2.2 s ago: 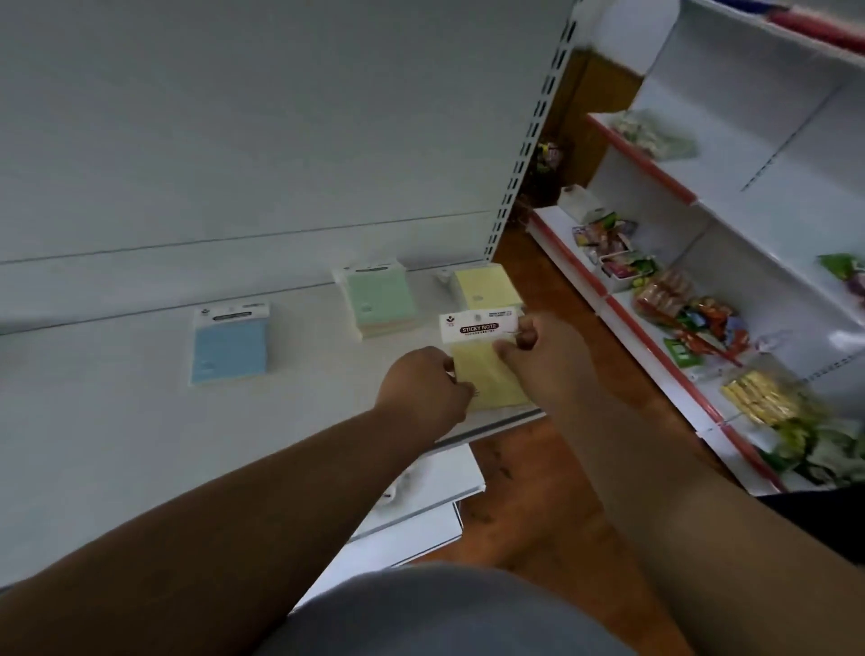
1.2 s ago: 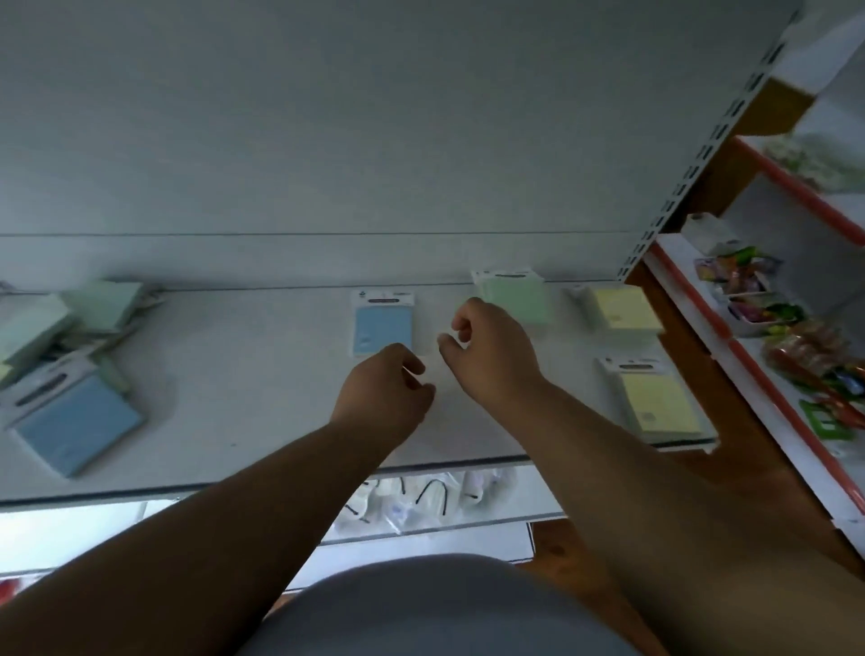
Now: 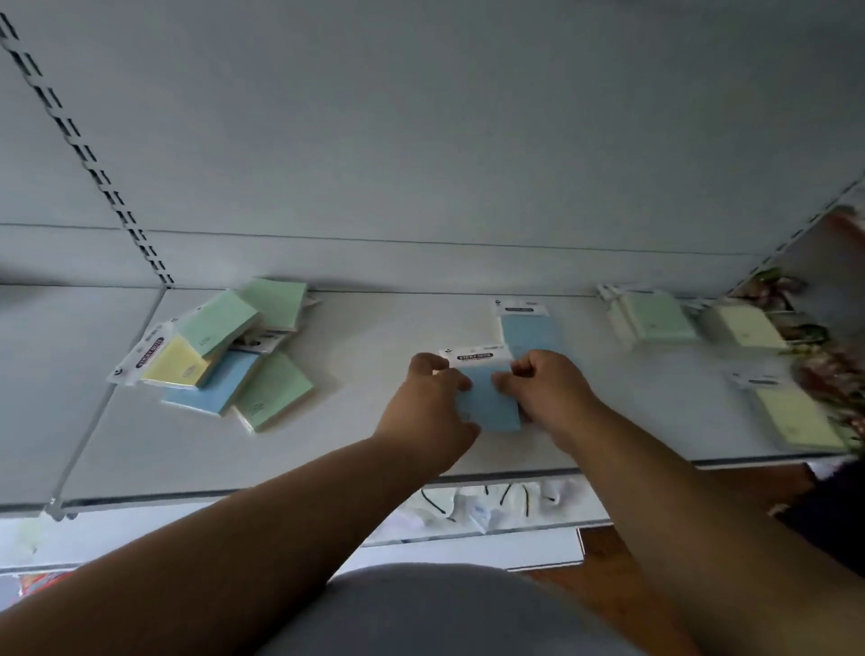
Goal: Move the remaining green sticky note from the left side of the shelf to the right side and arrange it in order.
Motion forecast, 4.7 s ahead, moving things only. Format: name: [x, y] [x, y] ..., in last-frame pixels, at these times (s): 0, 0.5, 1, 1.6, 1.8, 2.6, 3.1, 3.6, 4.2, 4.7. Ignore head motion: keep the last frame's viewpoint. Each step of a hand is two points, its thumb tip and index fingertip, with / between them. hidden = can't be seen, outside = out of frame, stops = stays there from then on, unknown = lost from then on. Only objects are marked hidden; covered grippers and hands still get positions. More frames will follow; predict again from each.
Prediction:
blue sticky note pack: [484, 392] [546, 410] [544, 402] stops
green sticky note pack: [215, 321] [215, 321] [215, 321] [236, 320] [294, 319] [696, 359] [663, 310] hidden hidden hidden
green sticky note pack: [274, 302] [274, 302] [274, 302] [274, 302] [274, 302] [274, 302] [274, 302] [274, 302] [259, 305] [300, 322]
left hand: [475, 426]/[465, 382] [528, 429]/[525, 396] [308, 395]/[306, 368] [201, 344]/[213, 324] [266, 342]/[256, 319] [693, 386]/[686, 356] [665, 320]/[647, 299] [566, 340]/[555, 319] [244, 343]/[238, 324] [265, 335]/[266, 310]
right hand: [483, 376]/[501, 383] [546, 384]/[562, 386] [335, 372]/[345, 373] [248, 315]/[252, 324] [313, 322]/[308, 328] [713, 342]/[714, 340] [683, 322]/[684, 310] [573, 304]/[572, 292] [265, 314]/[287, 281] [317, 316]/[317, 290]

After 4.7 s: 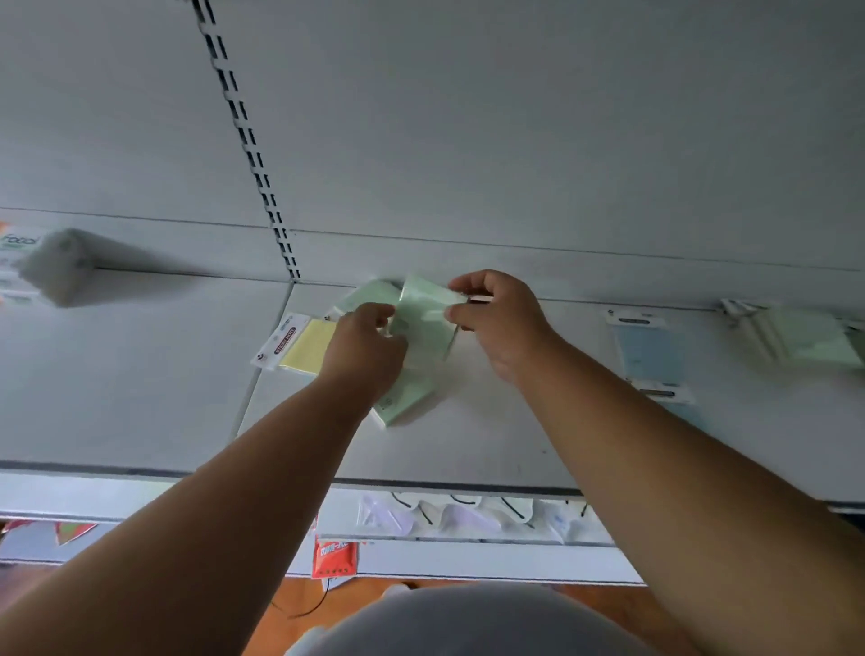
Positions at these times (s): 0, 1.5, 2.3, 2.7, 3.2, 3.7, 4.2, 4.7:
green sticky note pack: [424, 322] [858, 449] [858, 449] [858, 449] hidden hidden hidden hidden
green sticky note pack: [403, 396] [403, 396] [452, 365] [737, 408] [835, 444] [831, 438] stops
green sticky note pack: [368, 298] [368, 298] [368, 298] [368, 298] [368, 298] [368, 298] [368, 298] [389, 305]
left hand: [399, 334]/[396, 309] [651, 422]/[630, 406] [449, 405]/[434, 392] [718, 430]/[706, 410] [822, 453]/[787, 424] [695, 413]/[671, 388] [373, 343]/[353, 309] [387, 349]/[399, 315]
right hand: [448, 318]/[451, 293] [667, 401]/[682, 409] [465, 347]/[470, 362] [752, 389]/[756, 386] [853, 425]/outside [724, 391]/[735, 399] [421, 338]/[422, 327] [414, 311]/[413, 306]

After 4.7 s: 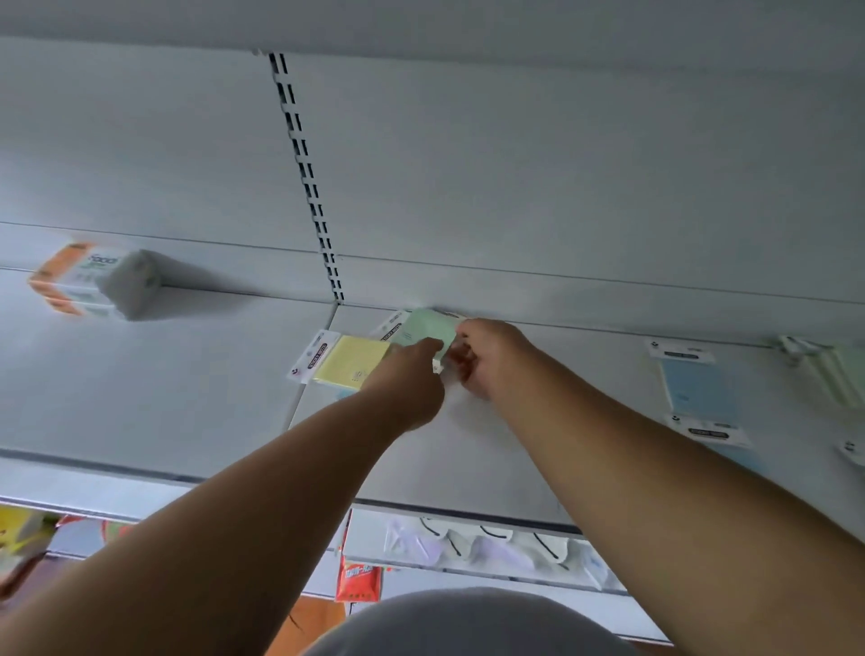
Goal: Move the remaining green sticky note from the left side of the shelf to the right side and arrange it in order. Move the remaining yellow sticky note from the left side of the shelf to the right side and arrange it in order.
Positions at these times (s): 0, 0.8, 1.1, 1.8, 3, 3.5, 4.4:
green sticky note pack: [430, 330] [462, 339] [583, 378] outside stops
yellow sticky note pack: [347, 361] [347, 361] [347, 361] [347, 361] [347, 361] [381, 357] outside
left hand: [428, 373]/[440, 340] [431, 342]/[431, 334] [561, 402]/[554, 378] outside [427, 410]/[409, 381] [353, 369]/[342, 364] outside
right hand: [455, 337]/[454, 332] [484, 350]/[492, 347] [611, 369]/[624, 372] outside [468, 390]/[473, 386] [392, 355]/[405, 346] outside

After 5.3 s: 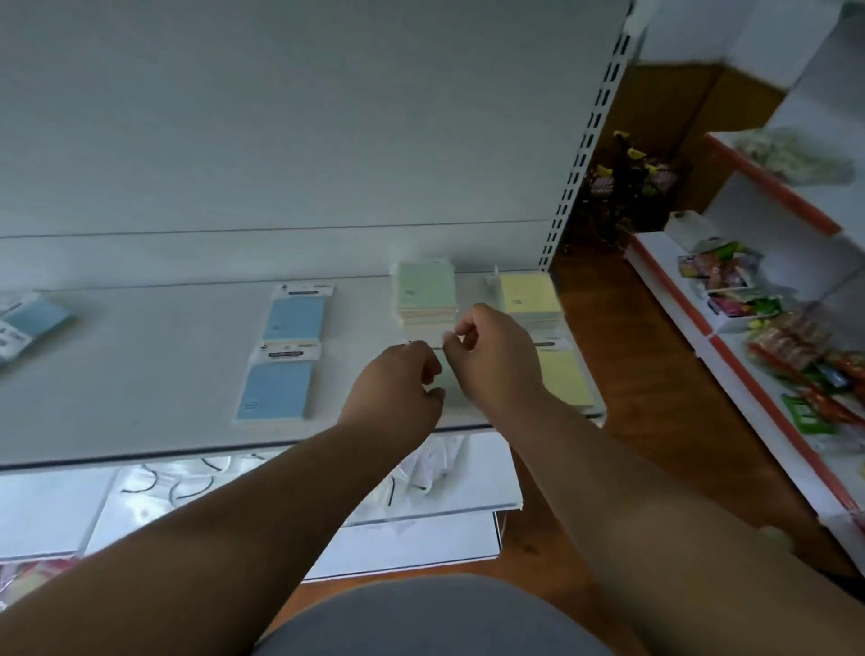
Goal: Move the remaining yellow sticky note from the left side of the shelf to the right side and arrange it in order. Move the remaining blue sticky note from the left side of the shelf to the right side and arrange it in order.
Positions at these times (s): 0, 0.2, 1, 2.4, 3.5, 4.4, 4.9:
blue sticky note pack: [37, 315] [37, 315] [37, 315] [37, 315] [182, 347] [304, 311] hidden
stack of blue sticky note packs: [295, 315] [295, 315] [295, 315] [295, 315] [295, 315] [295, 315] [200, 295]
left hand: [438, 386]/[437, 369] [319, 385]/[321, 370] outside [210, 320]/[206, 312] [130, 365]/[118, 352] [231, 330]/[234, 318] [165, 306]/[176, 303]
right hand: [447, 331]/[459, 335] [333, 328]/[343, 333] outside [245, 299]/[260, 298] [166, 339]/[186, 333] [300, 310]/[326, 311] [215, 294]/[218, 286]

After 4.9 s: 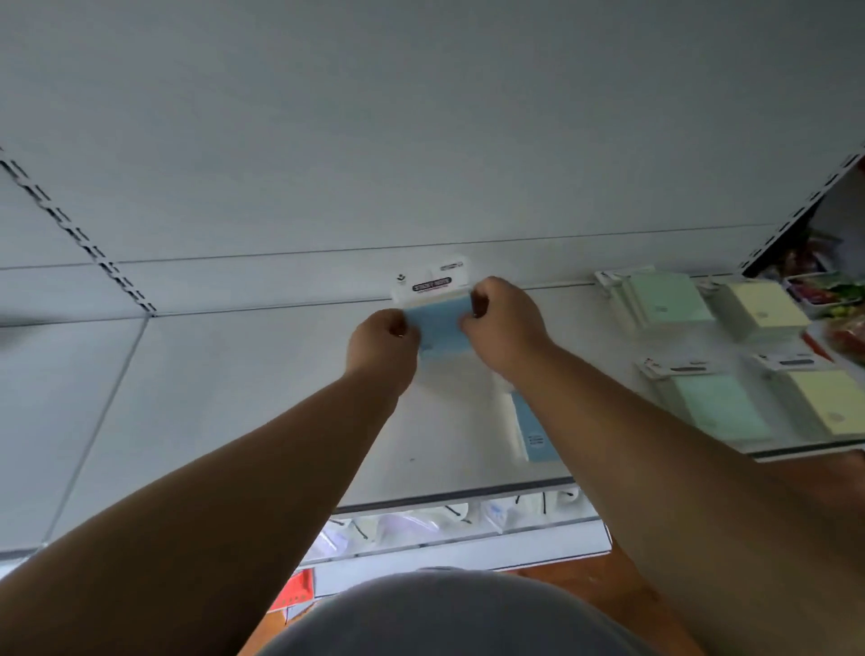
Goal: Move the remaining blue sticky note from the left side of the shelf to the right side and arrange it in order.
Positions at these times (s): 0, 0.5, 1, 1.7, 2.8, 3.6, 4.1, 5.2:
blue sticky note pack: [532, 426] [532, 426] [532, 426] [532, 426] [532, 426] [542, 412] [469, 393] [278, 434]
stack of blue sticky note packs: [438, 317] [327, 346] [321, 348] [261, 346] stops
left hand: [409, 331]/[420, 328] [282, 365]/[287, 368] [272, 359]/[277, 340] [202, 363]/[201, 370] [223, 381]/[214, 338] [502, 425]/[491, 415] [440, 417]/[438, 398] [190, 453]/[193, 434]
right hand: [466, 317]/[470, 308] [352, 352]/[361, 355] [345, 343]/[355, 362] [281, 335]/[301, 348] [276, 377]/[294, 342] [558, 401]/[577, 382] [494, 402]/[506, 380] [268, 437]/[293, 463]

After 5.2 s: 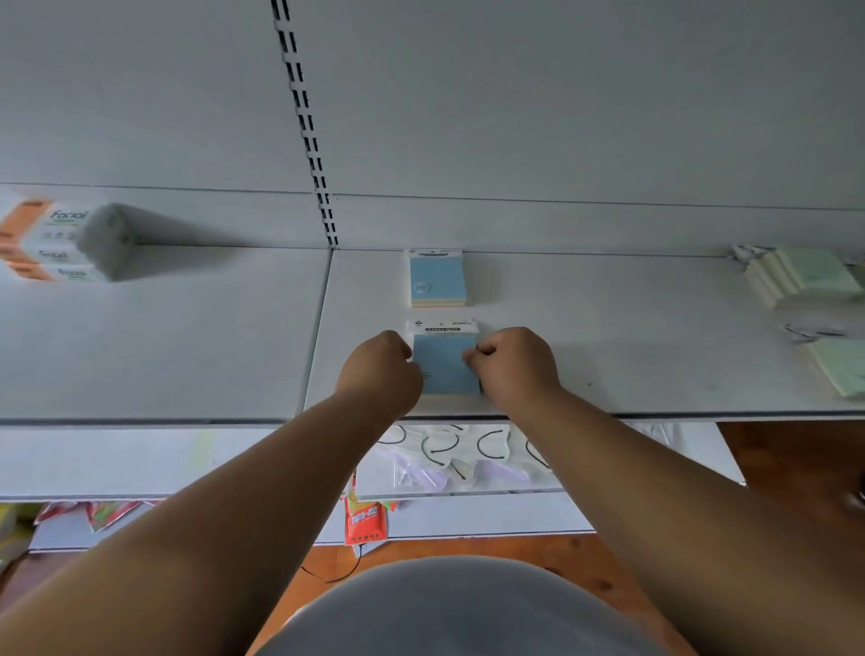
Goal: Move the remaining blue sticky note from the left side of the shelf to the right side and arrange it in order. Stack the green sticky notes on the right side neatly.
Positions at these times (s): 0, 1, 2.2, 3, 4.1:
blue sticky note pack: [445, 360] [442, 362] [399, 370] stops
stack of green sticky note packs: [804, 275] [804, 275] [804, 275] [782, 268] [617, 291]
left hand: [408, 357]/[400, 345] [408, 397]/[410, 363] [704, 326]/[700, 310] [781, 264]/[783, 287] [616, 320]/[610, 267]
right hand: [469, 352]/[490, 375] [459, 405]/[466, 371] [736, 302]/[738, 292] [793, 271]/[777, 267] [633, 306]/[638, 270]

